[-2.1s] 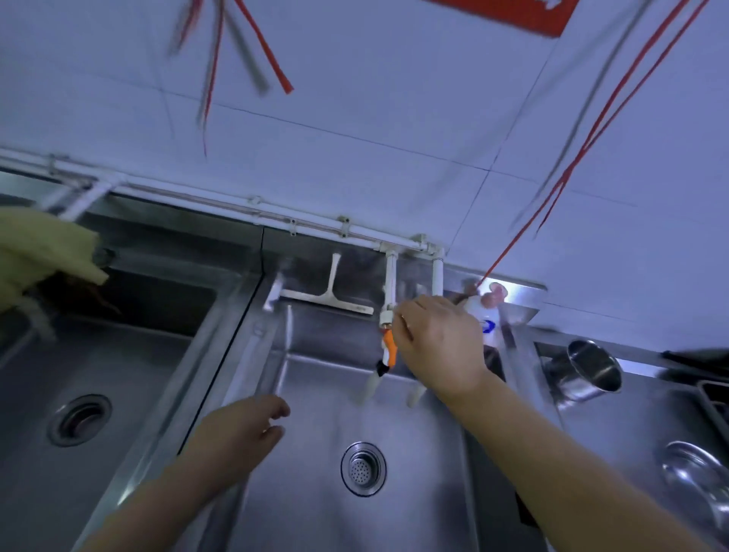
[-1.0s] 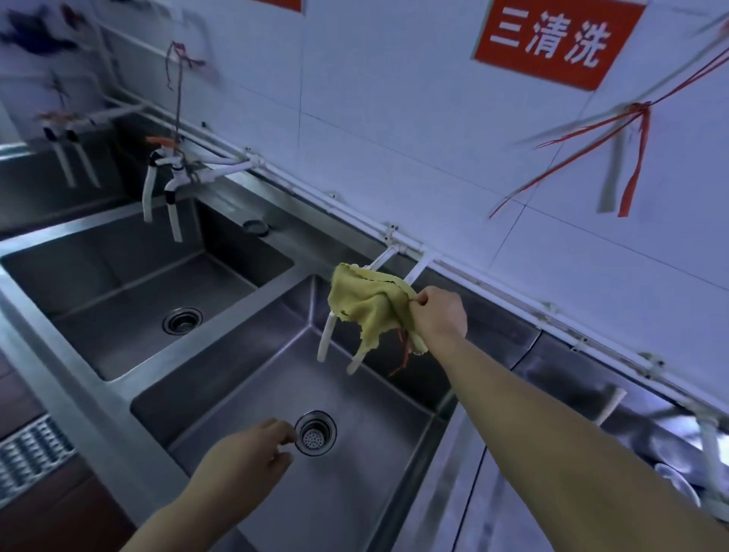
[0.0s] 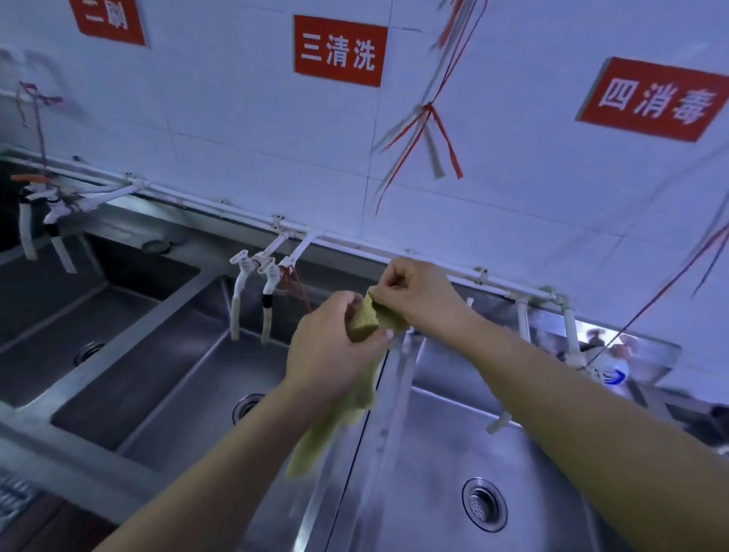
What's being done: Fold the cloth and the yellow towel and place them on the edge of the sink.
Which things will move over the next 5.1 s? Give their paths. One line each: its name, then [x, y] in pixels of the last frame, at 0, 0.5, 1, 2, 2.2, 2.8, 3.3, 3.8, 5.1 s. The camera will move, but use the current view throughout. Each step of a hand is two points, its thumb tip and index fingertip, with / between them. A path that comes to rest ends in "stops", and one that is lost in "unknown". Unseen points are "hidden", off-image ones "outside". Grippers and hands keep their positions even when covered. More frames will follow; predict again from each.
yellow-green cloth: [347, 387] [399, 487] outside [317, 540] [313, 549] outside [312, 529] [331, 416] [554, 432]
left hand: [388, 331]/[366, 308] [310, 470]/[325, 463] outside outside outside outside outside/[279, 551] [305, 422]/[308, 420] [541, 398]/[539, 390]
right hand: [369, 290]/[383, 297] [420, 402]/[432, 409] [401, 484]/[410, 491] [381, 523]/[378, 527] outside [308, 500]/[307, 494] [316, 489]/[330, 481] [359, 378]/[364, 381] [597, 420]/[600, 423]

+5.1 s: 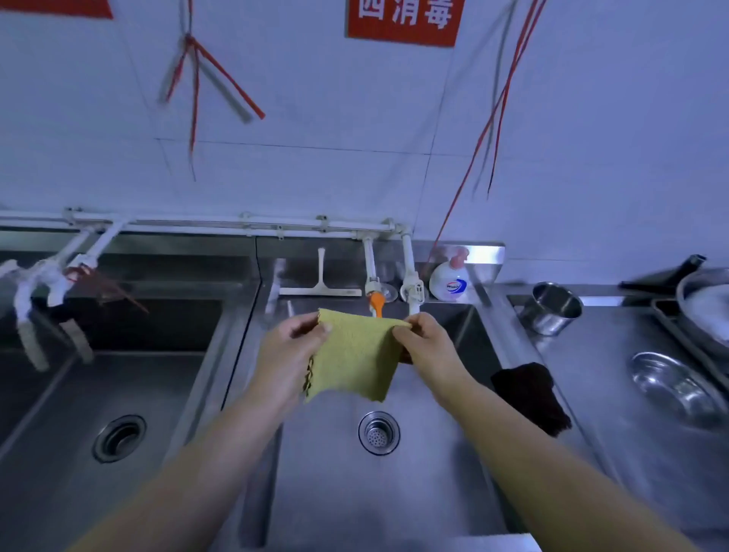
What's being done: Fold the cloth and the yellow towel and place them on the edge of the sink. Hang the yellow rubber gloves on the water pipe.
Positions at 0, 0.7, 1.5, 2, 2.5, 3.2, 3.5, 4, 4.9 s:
yellow-green cloth: [353, 355] [511, 341] [501, 327] [500, 327] [500, 327] [500, 327] [500, 327] hidden hidden
dark brown cloth: [532, 396] [532, 396] [532, 396] [529, 399] [520, 380] [520, 379] [520, 379] hidden hidden
left hand: [330, 327]/[330, 320] [496, 337]/[474, 308] [488, 339]/[477, 316] [503, 382]/[499, 375] [490, 363]/[486, 360] [364, 425]/[361, 415] [207, 518]/[203, 506] outside unknown
right hand: [395, 330]/[397, 332] [533, 336]/[528, 322] [521, 329]/[512, 312] [537, 370]/[535, 361] [533, 354]/[534, 350] [430, 388]/[422, 388] [286, 452]/[290, 453] outside outside

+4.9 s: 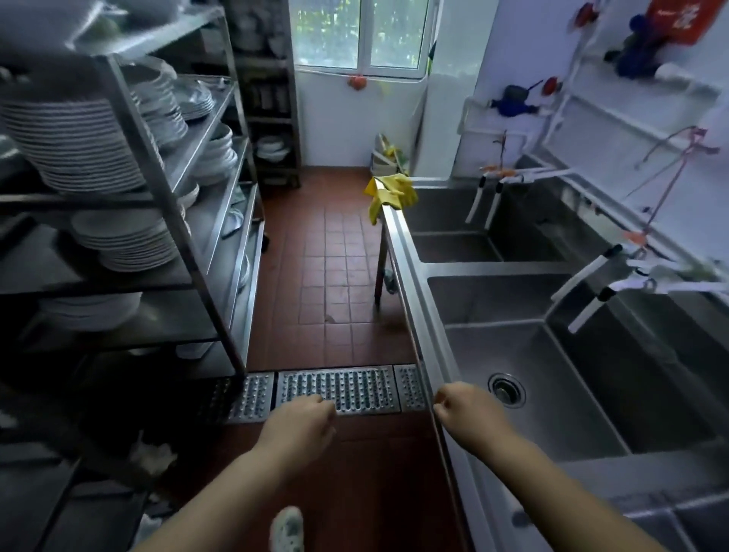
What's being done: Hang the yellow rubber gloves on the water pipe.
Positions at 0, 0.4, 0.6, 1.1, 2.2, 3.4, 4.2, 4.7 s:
pair of yellow rubber gloves: [390, 193] [390, 193] [390, 193] [390, 193] [388, 195] [396, 190] [451, 227] [448, 268]
left hand: [335, 420]/[334, 412] [300, 274]/[302, 274] [310, 240]/[314, 240] [334, 179]/[338, 179] [393, 169]/[403, 165] [404, 171]/[403, 167] [456, 205]/[459, 205] [458, 241]/[468, 232]
right hand: [438, 397]/[438, 400] [380, 267]/[381, 271] [383, 241]/[384, 247] [394, 191]/[393, 196] [394, 180]/[392, 183] [408, 175]/[405, 178] [442, 208]/[440, 211] [463, 245]/[491, 245]

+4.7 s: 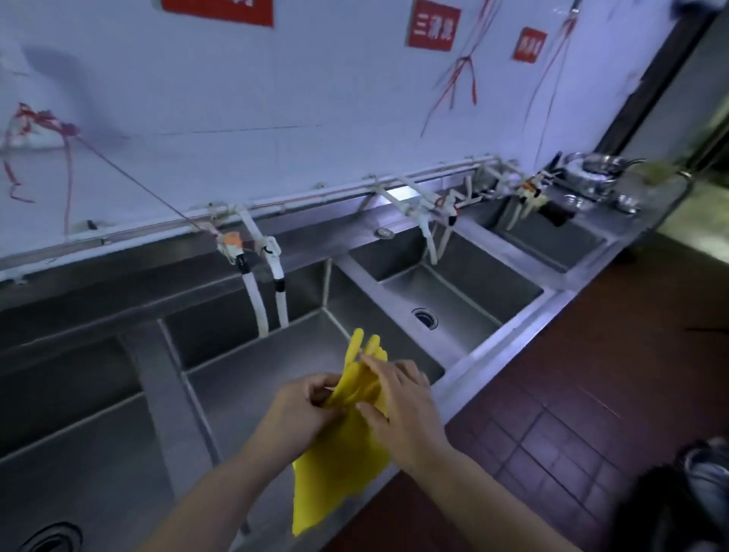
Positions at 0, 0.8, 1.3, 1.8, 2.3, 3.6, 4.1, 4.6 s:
pair of yellow rubber gloves: [339, 438] [654, 340] [664, 275] [651, 227] [684, 213] [601, 158] [591, 150] [564, 141]
left hand: [337, 417]/[356, 390] [609, 323]/[617, 320] [656, 286]/[653, 278] [630, 237]/[640, 234] [656, 222]/[666, 220] [572, 181]/[569, 177] [569, 180]/[560, 180] [533, 141]/[531, 135]
right hand: [355, 402]/[359, 357] [632, 336]/[636, 341] [648, 275]/[653, 276] [666, 240]/[683, 227] [669, 221]/[680, 202] [588, 148]/[592, 146] [580, 136]/[586, 133] [566, 134]/[566, 136]

